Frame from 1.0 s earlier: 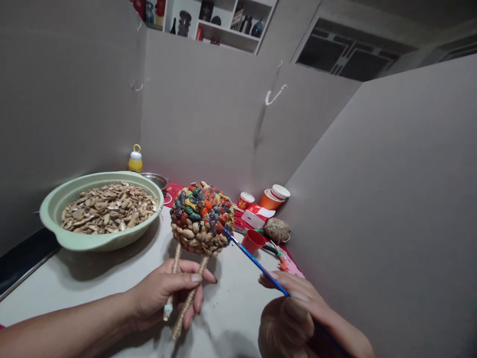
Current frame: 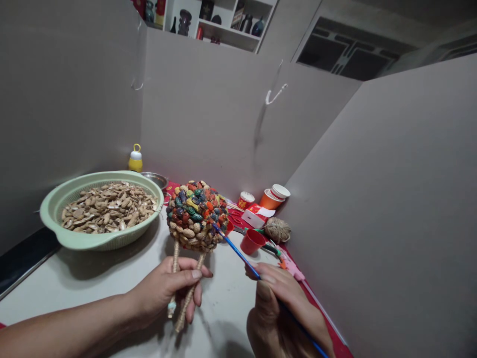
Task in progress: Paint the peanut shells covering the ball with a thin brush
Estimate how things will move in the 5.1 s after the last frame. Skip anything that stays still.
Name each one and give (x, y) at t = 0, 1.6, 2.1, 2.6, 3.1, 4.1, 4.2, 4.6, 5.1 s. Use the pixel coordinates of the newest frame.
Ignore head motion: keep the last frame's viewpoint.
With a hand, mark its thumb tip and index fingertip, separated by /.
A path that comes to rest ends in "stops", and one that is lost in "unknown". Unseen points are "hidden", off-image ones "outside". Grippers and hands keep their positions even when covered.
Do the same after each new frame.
thin blue paintbrush: (268, 288) (290, 245) (287, 272) (270, 278) (264, 286) (279, 289) (276, 274) (284, 259) (285, 259)
left hand: (208, 271)/(209, 278) (204, 264)/(205, 270) (204, 270)/(207, 275) (204, 270)/(208, 274) (204, 268)/(208, 272) (202, 265)/(206, 270) (203, 267)/(207, 272) (204, 271)/(209, 277) (205, 274)/(210, 279)
right hand: (257, 281)/(259, 280) (302, 240)/(295, 245) (276, 261)/(276, 264) (254, 271)/(258, 273) (250, 276)/(250, 278) (262, 276)/(263, 279) (266, 266)/(268, 271) (287, 252)/(280, 257) (285, 249)/(278, 255)

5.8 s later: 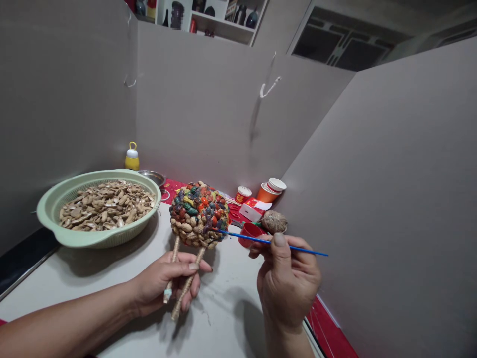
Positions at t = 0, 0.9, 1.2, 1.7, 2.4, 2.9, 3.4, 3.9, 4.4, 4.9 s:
thin blue paintbrush: (270, 243) (277, 247) (270, 262) (266, 268) (280, 255) (282, 254) (273, 249) (281, 250) (269, 269) (266, 274)
right hand: (276, 234)/(271, 240) (275, 240)/(272, 245) (258, 253)/(259, 258) (252, 258)/(251, 264) (272, 246)/(271, 252) (275, 242)/(269, 246) (269, 240)/(265, 246) (275, 241)/(271, 246) (253, 258)/(255, 265) (248, 264)/(250, 266)

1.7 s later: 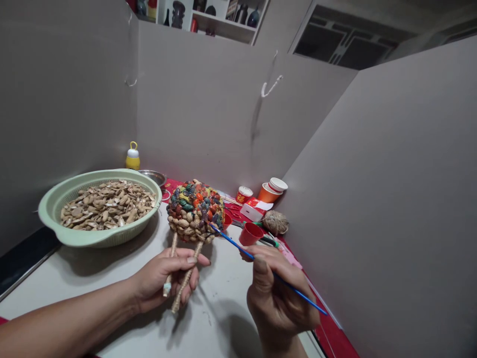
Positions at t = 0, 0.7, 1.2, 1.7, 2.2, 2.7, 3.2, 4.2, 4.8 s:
thin blue paintbrush: (267, 268) (281, 256) (283, 255) (274, 250) (282, 251) (270, 270) (267, 275) (278, 256) (279, 246)
right hand: (252, 258)/(252, 264) (273, 246)/(272, 252) (276, 243)/(270, 247) (270, 240)/(266, 247) (276, 241)/(273, 247) (254, 258)/(256, 266) (249, 264)/(250, 267) (271, 245)/(266, 250) (279, 237)/(273, 243)

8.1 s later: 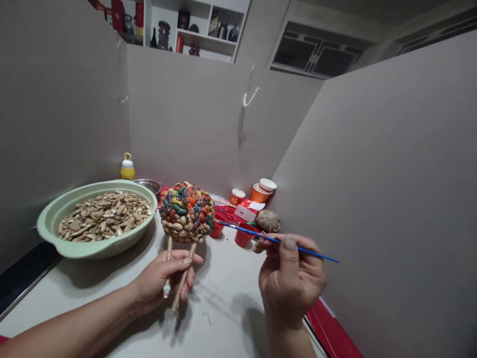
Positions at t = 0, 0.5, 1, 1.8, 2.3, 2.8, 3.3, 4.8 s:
shell-covered ball with two twine-wrapped sticks: (186, 218) (187, 218) (185, 217) (179, 210) (175, 208) (168, 202) stops
thin blue paintbrush: (277, 242) (266, 254) (304, 241) (279, 219) (269, 211) (228, 193) (212, 192) (219, 194)
left hand: (197, 259)/(200, 264) (196, 261)/(200, 266) (195, 257)/(199, 261) (197, 252)/(197, 254) (194, 248)/(195, 250) (191, 243)/(191, 244) stops
right hand: (288, 237)/(278, 241) (253, 246)/(255, 248) (301, 232)/(306, 241) unknown

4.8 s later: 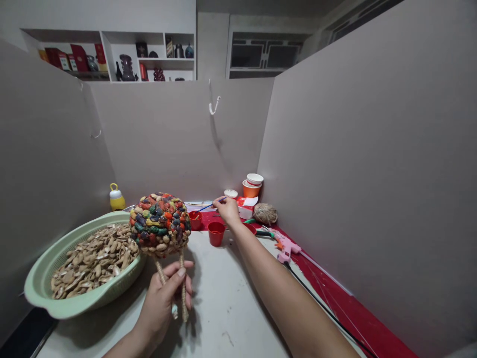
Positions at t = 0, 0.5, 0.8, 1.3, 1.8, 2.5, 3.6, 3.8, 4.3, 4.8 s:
shell-covered ball with two twine-wrapped sticks: (160, 231) (164, 233) (165, 236) (173, 244) stops
thin blue paintbrush: (212, 204) (225, 202) (228, 217) (243, 282) (239, 291) (233, 297) (231, 298) (230, 299) (231, 298) (227, 298)
left hand: (188, 265)/(193, 266) (189, 269)/(194, 271) (188, 272)/(195, 276) (192, 284)/(202, 289) (195, 284)/(204, 291) (197, 286)/(205, 292) (198, 284)/(204, 297) (197, 285)/(205, 294) stops
right hand: (209, 198)/(212, 197) (225, 194)/(226, 193) unknown

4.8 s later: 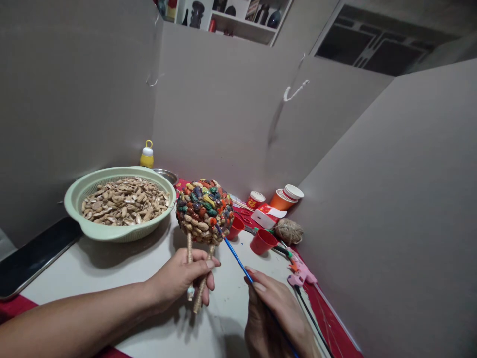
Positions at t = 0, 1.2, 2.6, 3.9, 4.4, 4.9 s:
shell-covered ball with two twine-wrapped sticks: (204, 217) (205, 217) (206, 217) (218, 215) stops
thin blue paintbrush: (258, 290) (258, 290) (258, 288) (334, 304) (333, 303) (317, 289)
left hand: (222, 261)/(219, 269) (224, 259)/(216, 272) (221, 262)/(221, 268) (220, 269)/(222, 269) (220, 276)/(220, 276) (218, 275)/(222, 274)
right hand: (252, 289)/(249, 289) (252, 292)/(253, 288) (249, 289)/(251, 283) (333, 302)/(344, 308) (329, 297)/(334, 300) (315, 287)/(324, 288)

